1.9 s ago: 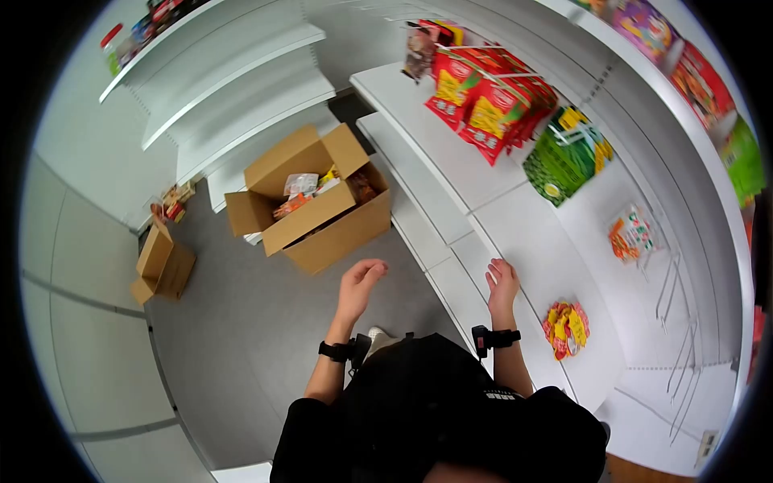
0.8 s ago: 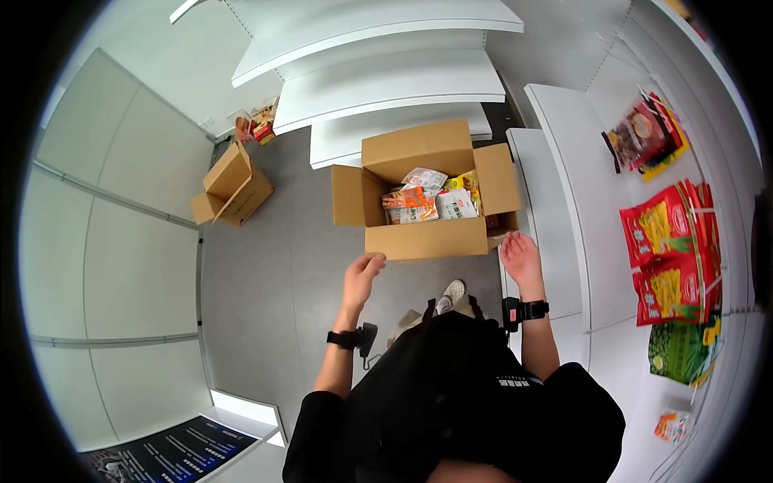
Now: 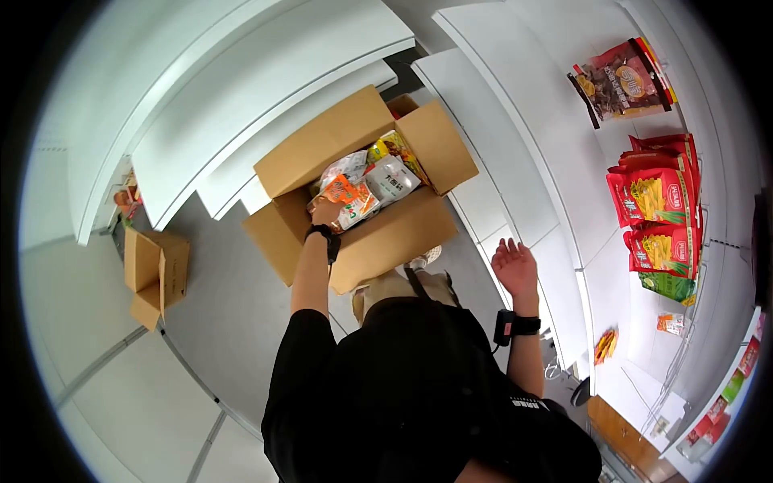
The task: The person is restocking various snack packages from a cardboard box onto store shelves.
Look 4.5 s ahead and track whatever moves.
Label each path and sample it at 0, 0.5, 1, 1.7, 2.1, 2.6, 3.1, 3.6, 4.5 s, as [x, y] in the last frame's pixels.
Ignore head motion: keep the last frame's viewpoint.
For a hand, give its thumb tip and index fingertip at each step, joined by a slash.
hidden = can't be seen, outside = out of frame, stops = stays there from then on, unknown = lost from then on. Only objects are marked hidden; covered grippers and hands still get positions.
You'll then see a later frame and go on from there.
white Calbee Jagarico pouch: [345, 167] [345, 167] [351, 166] [417, 217] [500, 277] [536, 393] [549, 408] [582, 399] [641, 365]
left hand: [345, 202]/[332, 205] [348, 188]/[335, 171] [344, 179]/[333, 170] [405, 208]/[417, 211] [506, 296]/[511, 300] [528, 399]/[543, 375] [541, 413]/[543, 404] [593, 398]/[588, 393] [632, 378]/[636, 370]
right hand: [521, 244]/[511, 241] [472, 253]/[460, 252] [468, 263]/[455, 261] [430, 264]/[441, 244] [511, 312]/[512, 305] [555, 422]/[555, 414] [562, 435]/[565, 426] [594, 416]/[596, 409] [657, 384]/[656, 379]

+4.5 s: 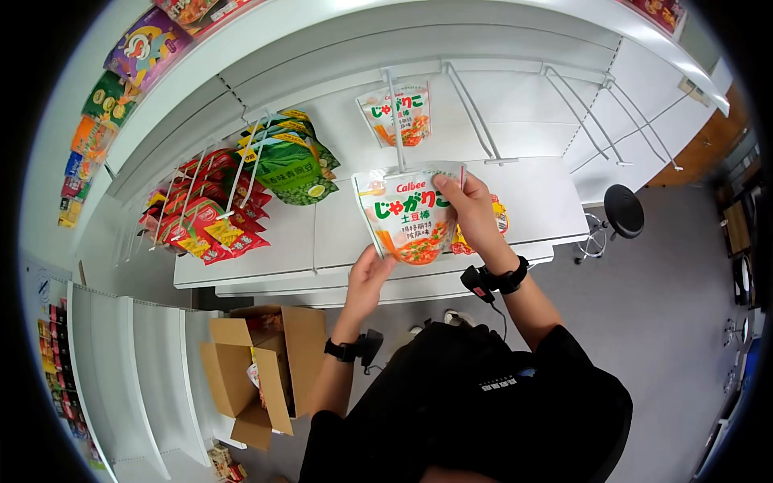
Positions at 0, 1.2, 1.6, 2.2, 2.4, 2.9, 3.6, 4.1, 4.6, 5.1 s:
white Calbee Jagarico pouch: [412, 215] [393, 134] [392, 123] [399, 125] stops
left hand: [393, 259]/[394, 242] [376, 282]/[371, 268] [370, 290]/[367, 276] [339, 314]/[341, 303] [322, 338]/[325, 329] [278, 427]/[279, 419] [269, 457]/[270, 452] [240, 425]/[244, 420] [248, 387]/[251, 387] [265, 379]/[261, 372]
right hand: [438, 180]/[430, 182] [417, 113]/[408, 114] [415, 107]/[407, 111] [458, 142]/[452, 138] [435, 193]/[429, 197] [296, 323]/[297, 327] [254, 366]/[258, 370] [237, 352]/[241, 357] [241, 355]/[246, 361] [258, 368]/[267, 372]

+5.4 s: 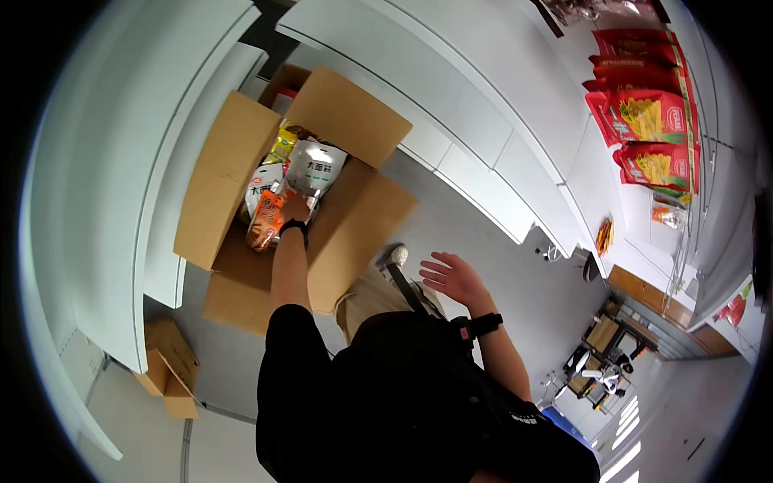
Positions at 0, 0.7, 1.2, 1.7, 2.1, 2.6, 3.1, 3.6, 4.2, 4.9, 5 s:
white Calbee Jagarico pouch: [302, 202] [300, 210] [335, 223] [514, 268] [564, 318] [573, 331] [601, 307] [624, 291] [658, 272] [662, 249] [664, 240]
left hand: [306, 201]/[300, 193] [289, 207]/[282, 205] [294, 238]/[300, 232] [495, 280]/[496, 267] [567, 322]/[565, 303] [592, 331]/[587, 325] [619, 304]/[614, 302] [643, 288]/[638, 286] [669, 276]/[666, 270] [657, 272]/[653, 265] [649, 271]/[645, 266]
right hand: [448, 255]/[432, 255] [453, 243]/[433, 242] [466, 254]/[445, 243] [543, 296]/[537, 285] [589, 329]/[585, 326] [594, 337]/[591, 333] [617, 316]/[614, 311] [637, 299]/[635, 295] [672, 281]/[669, 278] [675, 259]/[674, 252] [676, 252]/[675, 245]

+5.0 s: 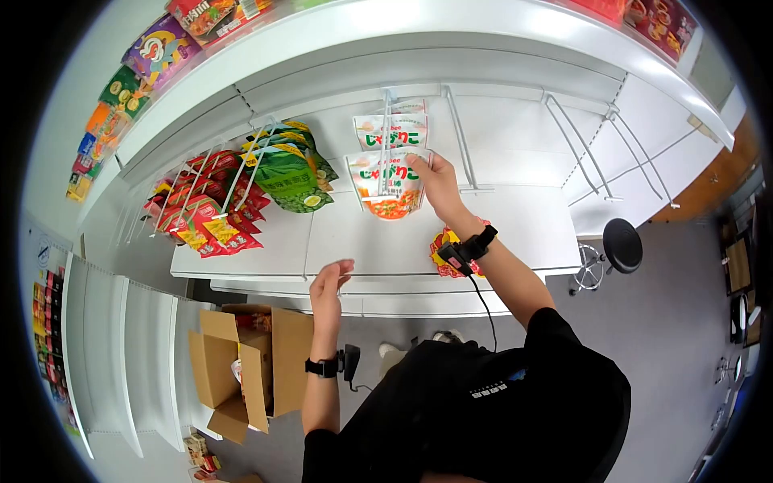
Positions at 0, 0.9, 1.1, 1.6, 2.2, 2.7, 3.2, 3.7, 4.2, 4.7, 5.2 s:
white Calbee Jagarico pouch: [388, 182] [393, 164] stops
white Calbee Jagarico pouch: hidden hidden hidden hidden hidden hidden hidden hidden hidden [254, 370] [226, 371]
left hand: [334, 266]/[348, 263] [293, 336]/[305, 333] [269, 358]/[280, 354] [246, 424]/[254, 418] [226, 436]/[232, 430] [207, 389]/[213, 386] [238, 380]/[242, 380] [251, 386]/[252, 388] [242, 378]/[240, 376] [247, 371]/[248, 369] [222, 373]/[223, 374]
right hand: [411, 157]/[405, 156] [432, 181]/[437, 175] [391, 225]/[392, 221] [256, 335]/[259, 335] [217, 350]/[219, 352] [212, 319]/[213, 322] [226, 322]/[226, 324] [231, 335]/[231, 337] unknown

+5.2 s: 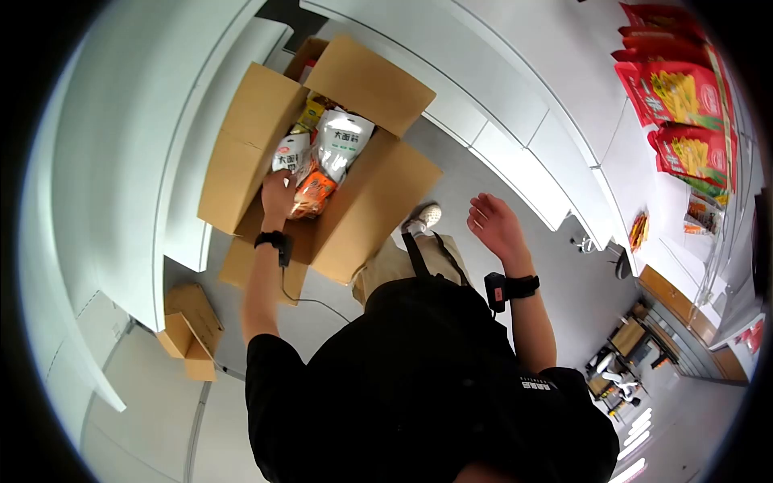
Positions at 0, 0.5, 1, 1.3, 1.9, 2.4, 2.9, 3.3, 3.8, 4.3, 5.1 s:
white Calbee Jagarico pouch: [302, 173] [366, 210] [569, 300] [586, 317] [626, 314] [647, 290] [669, 280] [686, 275] [688, 265] [698, 244] [697, 243]
left hand: [292, 176]/[289, 175] [338, 205]/[347, 194] [586, 298]/[581, 298] [610, 318]/[605, 318] [636, 313]/[631, 303] [655, 282]/[649, 277] [676, 275]/[674, 270] [688, 275]/[688, 267] [690, 269]/[686, 260] [677, 271]/[678, 259] [658, 273]/[653, 260]
right hand: [492, 198]/[483, 198] [539, 219]/[530, 217] [586, 318]/[586, 293] [589, 324]/[588, 317] [622, 329]/[620, 326] [651, 305]/[650, 298] [675, 287]/[676, 281] [694, 285]/[694, 279] [698, 274]/[698, 266] [704, 251]/[702, 244] [685, 275]/[686, 271]

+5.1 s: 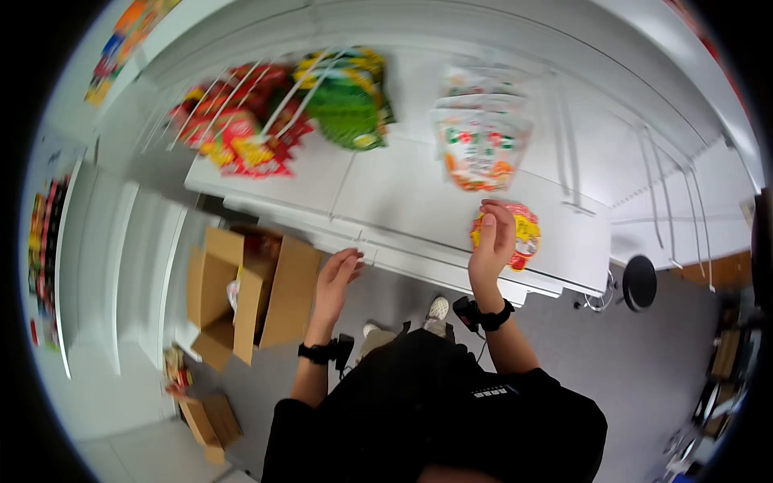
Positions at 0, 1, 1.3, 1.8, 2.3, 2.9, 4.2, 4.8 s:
orange snack pouch: [239, 314] [239, 314] [239, 314] [239, 314] [241, 312] [240, 310] [212, 293] [279, 325]
left hand: [352, 259]/[358, 251] [216, 362]/[222, 357] [201, 339]/[208, 335] [220, 318]/[226, 320] [234, 319]/[238, 323] [233, 316]/[237, 320] [192, 307]/[195, 307] [242, 327]/[247, 329]
right hand: [489, 215]/[488, 208] [222, 287]/[224, 294] [214, 266]/[216, 273] [210, 253]/[210, 259] [215, 269]/[215, 273] [221, 283]/[220, 286] [239, 311]/[238, 313] [289, 345]/[292, 331]

